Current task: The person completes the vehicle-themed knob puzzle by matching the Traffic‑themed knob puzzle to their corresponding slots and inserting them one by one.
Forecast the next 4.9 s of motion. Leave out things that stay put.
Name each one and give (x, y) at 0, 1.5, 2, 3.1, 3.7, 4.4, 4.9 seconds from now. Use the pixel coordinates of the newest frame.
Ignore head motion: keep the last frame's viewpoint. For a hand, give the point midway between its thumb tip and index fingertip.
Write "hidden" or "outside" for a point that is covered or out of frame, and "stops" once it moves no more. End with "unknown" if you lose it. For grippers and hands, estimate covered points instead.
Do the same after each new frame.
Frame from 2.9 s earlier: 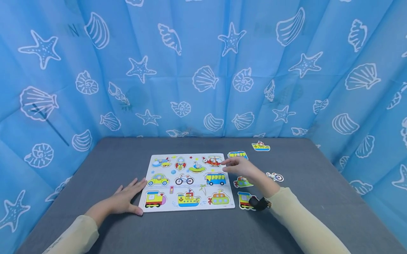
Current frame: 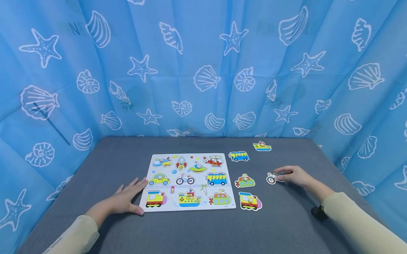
bicycle puzzle piece: (275, 179) (259, 173) (227, 173) (186, 179) stops
right hand: (280, 175) (260, 172) (229, 171) (191, 177) (187, 179) (220, 169) (237, 164)

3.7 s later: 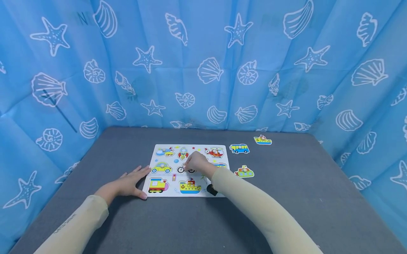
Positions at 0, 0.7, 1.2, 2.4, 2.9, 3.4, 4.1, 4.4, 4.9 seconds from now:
blue bus puzzle piece: (239, 149) (239, 149) (239, 149) (239, 149) (240, 152) (239, 153) (230, 163) (226, 167) (219, 169)
right hand: (189, 169) (221, 160) (238, 157) (244, 148) (245, 151) (243, 152) (233, 161) (229, 165) (223, 167)

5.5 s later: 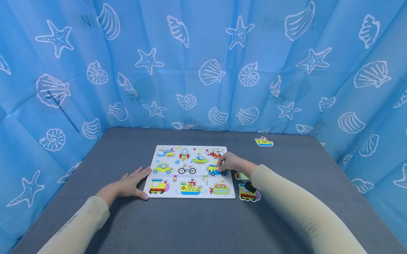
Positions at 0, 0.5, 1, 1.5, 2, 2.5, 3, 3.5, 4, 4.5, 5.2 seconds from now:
train puzzle piece: (249, 193) (249, 193) (249, 193) (249, 193) (249, 193) (249, 194) (249, 193) (241, 188) (225, 182) (211, 177) (191, 178)
right hand: (221, 169) (228, 164) (242, 158) (249, 167) (255, 188) (254, 192) (254, 193) (245, 187) (230, 181) (215, 177) (196, 177)

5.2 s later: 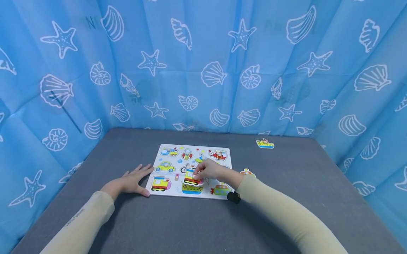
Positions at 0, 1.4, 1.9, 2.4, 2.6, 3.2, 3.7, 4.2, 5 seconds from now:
train puzzle piece: (193, 179) (163, 184) stops
right hand: (197, 177) (168, 183) (164, 183) (167, 181) (174, 179) (199, 175) (216, 173) (228, 171) (247, 161)

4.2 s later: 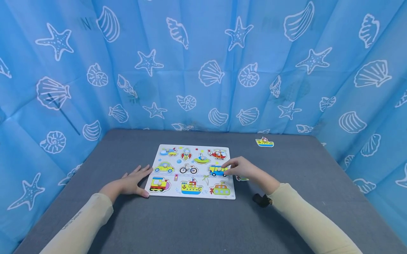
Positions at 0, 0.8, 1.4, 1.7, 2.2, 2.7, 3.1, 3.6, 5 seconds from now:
ship puzzle piece: (265, 143) (265, 143) (265, 143) (265, 143) (265, 143) (264, 144) (264, 145) hidden (238, 170)
right hand: (227, 171) (246, 161) (259, 152) (264, 148) (269, 141) unknown

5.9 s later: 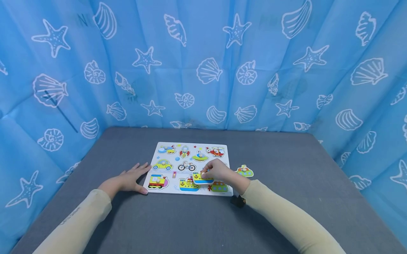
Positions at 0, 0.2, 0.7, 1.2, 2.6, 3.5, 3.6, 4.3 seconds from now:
ship puzzle piece: (203, 179) (197, 180) (190, 185) stops
right hand: (206, 176) (201, 177) (193, 182) (191, 183) (224, 174) (242, 172) (244, 172) (248, 172)

